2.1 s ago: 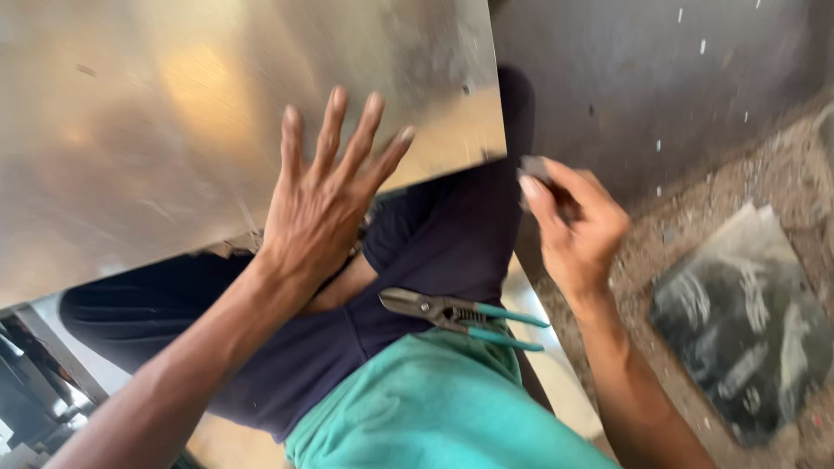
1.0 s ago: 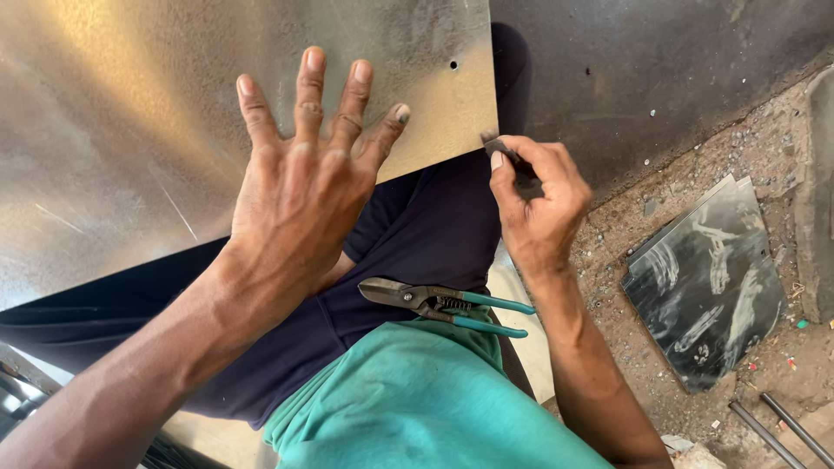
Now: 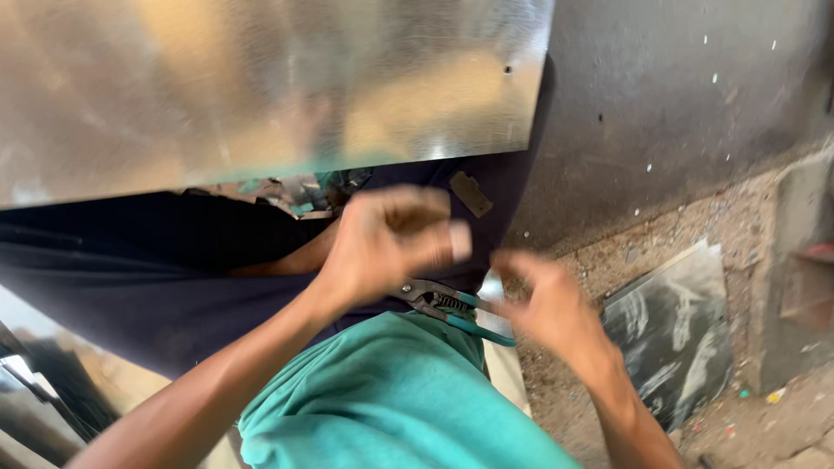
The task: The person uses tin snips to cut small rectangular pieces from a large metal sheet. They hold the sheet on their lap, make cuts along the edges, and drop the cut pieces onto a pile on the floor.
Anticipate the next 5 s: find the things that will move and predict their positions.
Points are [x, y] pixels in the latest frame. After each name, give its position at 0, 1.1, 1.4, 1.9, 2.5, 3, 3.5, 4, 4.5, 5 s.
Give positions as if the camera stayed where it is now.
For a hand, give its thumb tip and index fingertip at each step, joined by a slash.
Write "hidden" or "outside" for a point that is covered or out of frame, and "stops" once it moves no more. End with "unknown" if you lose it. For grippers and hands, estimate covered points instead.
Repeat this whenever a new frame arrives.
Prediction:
large galvanized metal sheet: [267, 89] [178, 225] [154, 231] [180, 107] [219, 105] [214, 119] [218, 119] [172, 70] [256, 1] outside
tin snips with teal handles: [450, 306] [400, 272] [409, 261] [408, 232] [398, 224] [393, 226] [402, 182] [439, 229] [496, 189] [456, 132]
left hand: [467, 219]/[451, 186] [289, 313]/[307, 293] [210, 303]/[240, 294] [341, 152]/[355, 145] [348, 166]/[354, 151] [361, 200]/[373, 190] [367, 223]/[378, 217] [383, 115]/[385, 112] [395, 87]/[393, 82] [448, 60]/[453, 54]
right hand: [477, 298]/[478, 253] [469, 319]/[442, 292] [468, 301]/[470, 293] [403, 337]/[380, 290] [388, 302]/[376, 284] [378, 287]/[369, 259] [382, 266]/[388, 258] [424, 290]/[424, 287] [461, 269]/[447, 227] [420, 216]/[404, 191]

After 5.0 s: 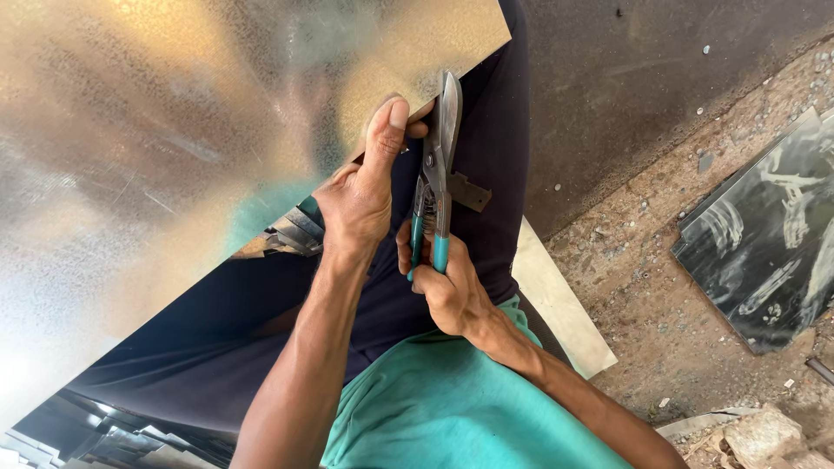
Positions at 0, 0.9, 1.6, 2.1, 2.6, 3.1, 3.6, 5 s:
large galvanized metal sheet: [182, 137] [155, 309] [154, 309] [176, 281] [108, 266] [165, 214] [157, 249] [164, 232]
tin snips with teal handles: [435, 182] [466, 292] [396, 283] [406, 275] [434, 256] [424, 240] [453, 275] [388, 243]
small narrow metal offcut strip: hidden hidden [250, 372] [247, 363] [299, 282] [373, 219] hidden hidden
left hand: [398, 119]/[405, 98] [234, 384]/[224, 355] [252, 382]/[228, 351] [260, 373]/[231, 354] [269, 273]/[274, 251] [341, 218]/[346, 206] [154, 298]/[162, 288] [303, 211]/[317, 195]
right hand: [423, 277]/[401, 251] [525, 347]/[480, 305] [446, 328]/[447, 314] [461, 311]/[459, 303] [455, 351]/[427, 316] [427, 322]/[415, 309] [488, 339]/[466, 316] [381, 314]/[379, 300]

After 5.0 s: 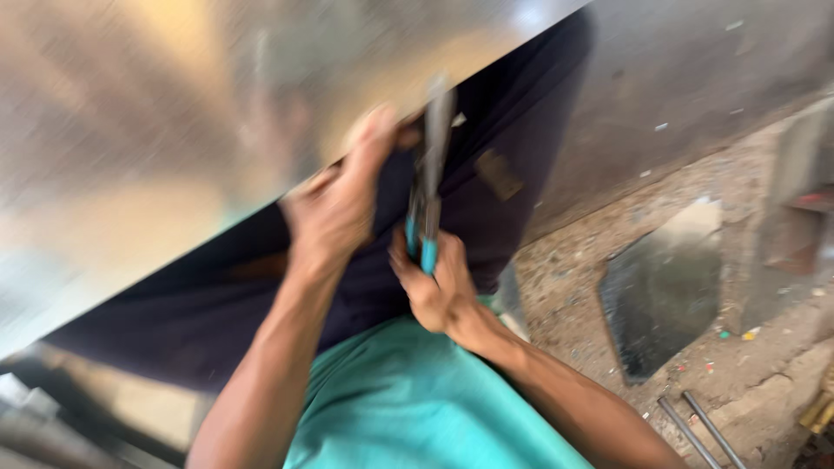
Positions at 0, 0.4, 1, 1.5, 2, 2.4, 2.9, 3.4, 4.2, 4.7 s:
large galvanized metal sheet: [208, 117] [252, 61] [138, 144] [59, 271] [80, 273] [91, 248] [66, 285] [16, 311] [18, 157] [61, 173]
tin snips with teal handles: [427, 189] [452, 224] [464, 230] [288, 300] [266, 300] [299, 236] [305, 242] [356, 185] [418, 342] [418, 342]
left hand: [370, 128]/[377, 119] [396, 109]/[380, 126] outside [106, 314]/[126, 278] [142, 307]/[158, 268] [131, 291]/[155, 256] [239, 210]/[243, 183] [179, 171]/[221, 157] [82, 390]/[97, 370] [173, 380]/[175, 361]
right hand: [410, 260]/[407, 247] [473, 284]/[465, 277] [538, 215]/[536, 210] [407, 296]/[376, 272] [413, 290]/[385, 265] [430, 217]/[431, 209] [347, 322]/[345, 314] [456, 226]/[461, 220] [238, 156]/[252, 160] [275, 271]/[282, 265]

